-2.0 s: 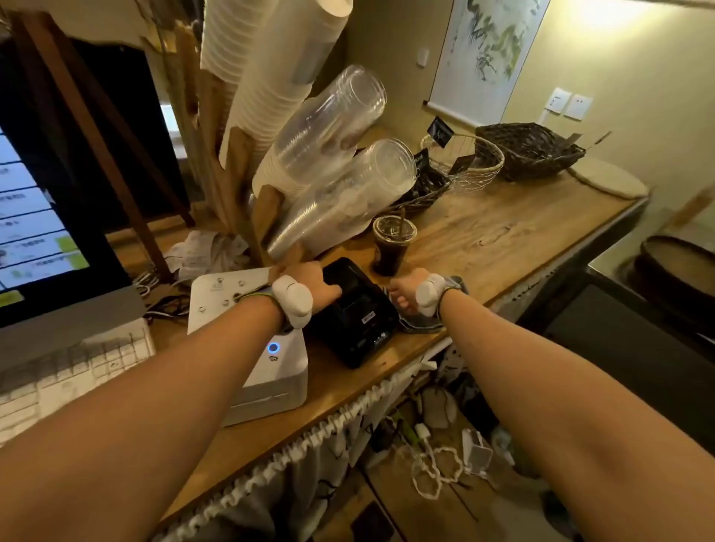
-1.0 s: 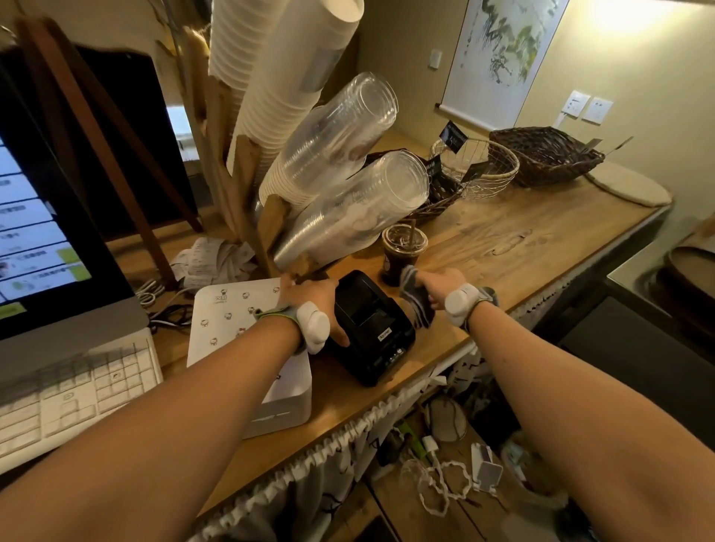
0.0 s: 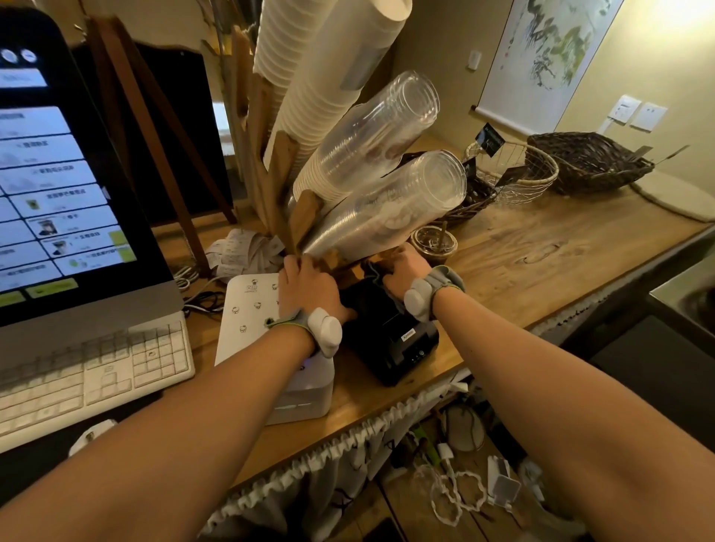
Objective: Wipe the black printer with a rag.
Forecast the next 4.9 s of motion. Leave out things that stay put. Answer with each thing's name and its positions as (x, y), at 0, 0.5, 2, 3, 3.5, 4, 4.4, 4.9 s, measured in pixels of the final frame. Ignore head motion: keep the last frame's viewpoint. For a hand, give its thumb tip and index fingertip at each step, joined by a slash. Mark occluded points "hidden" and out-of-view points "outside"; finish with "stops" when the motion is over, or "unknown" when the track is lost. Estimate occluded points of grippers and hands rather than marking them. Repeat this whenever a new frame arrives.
dark grey striped rag: (372, 275) (362, 285) (400, 295) (381, 318) (403, 327) (428, 333) (410, 351) (399, 321)
left hand: (359, 310)/(328, 293) (359, 311)/(323, 287) (358, 315)/(340, 285) (367, 298)/(340, 287) (373, 313)/(337, 288) stops
right hand: (389, 266)/(383, 268) (377, 280)/(364, 272) (413, 293)/(401, 274) (385, 330)/(380, 318) (408, 335)/(403, 324) (428, 336)/(427, 325) (412, 358)/(413, 350) (405, 319)/(396, 309)

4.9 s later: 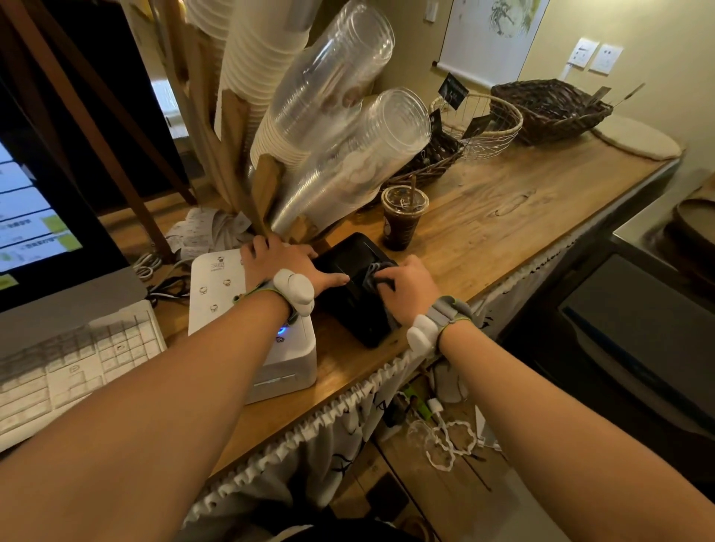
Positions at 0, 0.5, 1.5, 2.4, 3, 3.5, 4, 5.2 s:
dark grey striped rag: (378, 284) (372, 297) (367, 252) hidden hidden hidden hidden hidden
left hand: (349, 278)/(310, 256) (348, 278)/(310, 256) (358, 263)/(365, 237) (365, 262)/(372, 249) (365, 273)/(377, 264) (379, 269)/(387, 264) (369, 273)/(388, 268) (386, 288)/(404, 284)
right hand: (383, 281)/(373, 272) (377, 289)/(365, 287) (392, 268)/(400, 281) (395, 279)/(415, 285) (402, 303)/(410, 263) (397, 301)/(410, 300) (390, 283)/(401, 305) (399, 298)/(406, 306)

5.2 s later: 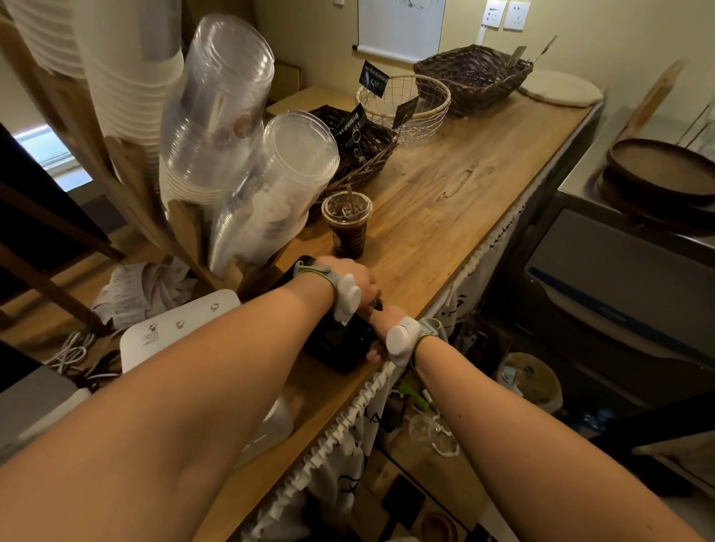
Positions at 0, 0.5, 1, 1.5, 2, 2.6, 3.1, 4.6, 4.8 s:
dark grey striped rag: hidden hidden (318, 294) (292, 272) (282, 273) (284, 301) (286, 306) (316, 341) (326, 343)
left hand: (346, 309)/(365, 298) (329, 313)/(345, 286) (309, 269)/(304, 273) (296, 288)/(285, 288) (300, 270)/(272, 273) (322, 292)/(266, 304) (319, 291)/(270, 303) (332, 345)/(308, 329) (318, 355)/(303, 341)
right hand: (362, 315)/(372, 320) (349, 299)/(366, 330) (349, 299)/(370, 329) (344, 295)/(364, 324) (352, 295)/(374, 303) (331, 274)/(334, 274) (332, 276)/(330, 274) (334, 271)/(337, 268) (334, 272)/(344, 281)

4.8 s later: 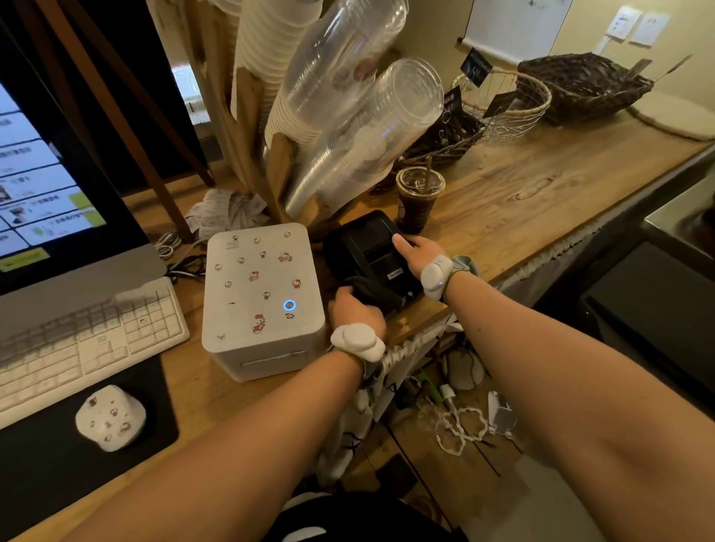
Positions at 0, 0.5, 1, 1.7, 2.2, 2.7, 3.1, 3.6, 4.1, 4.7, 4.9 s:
dark grey striped rag: (372, 294) (398, 257) (397, 248) (414, 251) (402, 276) (393, 292) (400, 303) (436, 260) (402, 237) (369, 214) (361, 214)
left hand: (363, 301)/(352, 288) (392, 254)/(386, 235) (357, 253)/(355, 238) (366, 266)/(358, 246) (370, 278)/(363, 228) (368, 275)/(360, 228) (373, 278)/(360, 228) (370, 278)/(361, 230) (371, 276)/(361, 229) (375, 275)/(361, 232) (372, 276)/(348, 222)
right hand: (395, 233)/(400, 248) (419, 248)/(425, 257) (411, 261)/(405, 251) (419, 265)/(419, 258) (406, 296)/(401, 275) (392, 304)/(389, 284) (395, 313)/(399, 300) (436, 271)/(437, 261) (413, 244)/(396, 236) (380, 217)/(368, 203) (381, 228)/(357, 214)

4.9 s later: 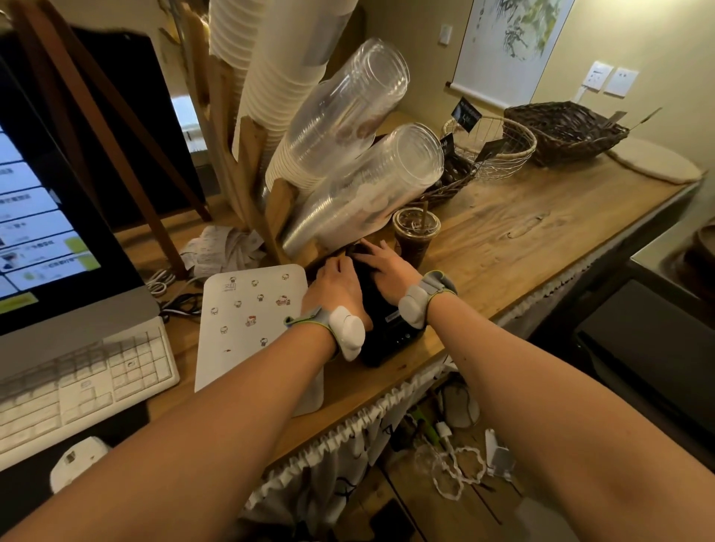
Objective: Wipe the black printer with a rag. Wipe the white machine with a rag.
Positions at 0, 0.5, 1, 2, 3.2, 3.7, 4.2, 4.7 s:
dark grey striped rag: (359, 255) (343, 270) (365, 292) (249, 318) (248, 305) (285, 285) (292, 278) (273, 276)
left hand: (370, 319)/(347, 264) (331, 294)/(332, 290) (303, 287)/(305, 286) (196, 282)/(194, 284) (244, 289)/(255, 266) (275, 270)/(279, 263) (284, 260)/(285, 265) (271, 261)/(268, 266)
right hand: (379, 270)/(355, 255) (362, 300)/(324, 280) (393, 329)/(358, 302) (249, 301)/(246, 283) (284, 274)/(312, 288) (298, 277)/(302, 306) (302, 278)/(306, 300) (304, 281)/(306, 306)

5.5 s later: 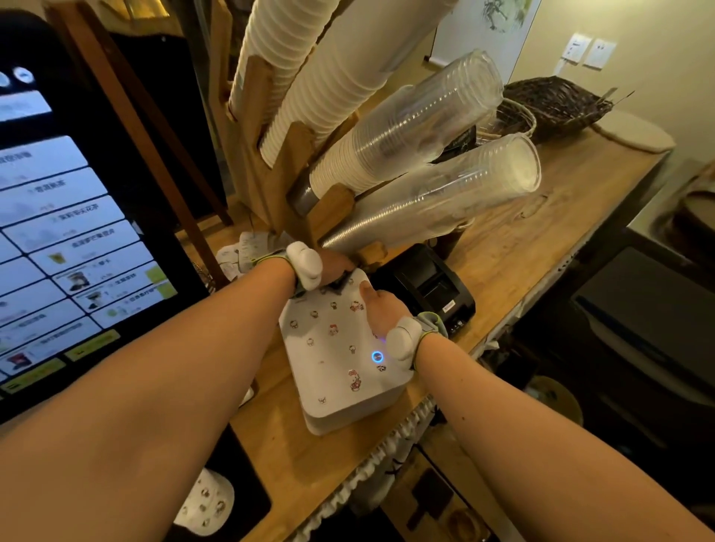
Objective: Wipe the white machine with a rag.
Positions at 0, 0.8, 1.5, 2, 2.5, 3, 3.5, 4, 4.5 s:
dark grey striped rag: (338, 280) (314, 283) (347, 296) (365, 299) (377, 334) (381, 348) (397, 374) (385, 352) (345, 315)
left hand: (341, 268)/(341, 267) (309, 289)/(314, 278) (357, 322)/(369, 287) (356, 337)/(367, 309) (366, 344)/(390, 311) (367, 355)/(397, 332) (405, 368)/(421, 355) (390, 346)/(384, 303) (359, 319)/(349, 277)
right hand: (368, 280)/(367, 302) (363, 281)/(361, 304) (372, 298)/(379, 295) (406, 289)/(384, 307) (407, 339)/(421, 347) (402, 369)/(384, 364) (415, 318)/(387, 346) (379, 296)/(372, 312) (369, 304)/(365, 307)

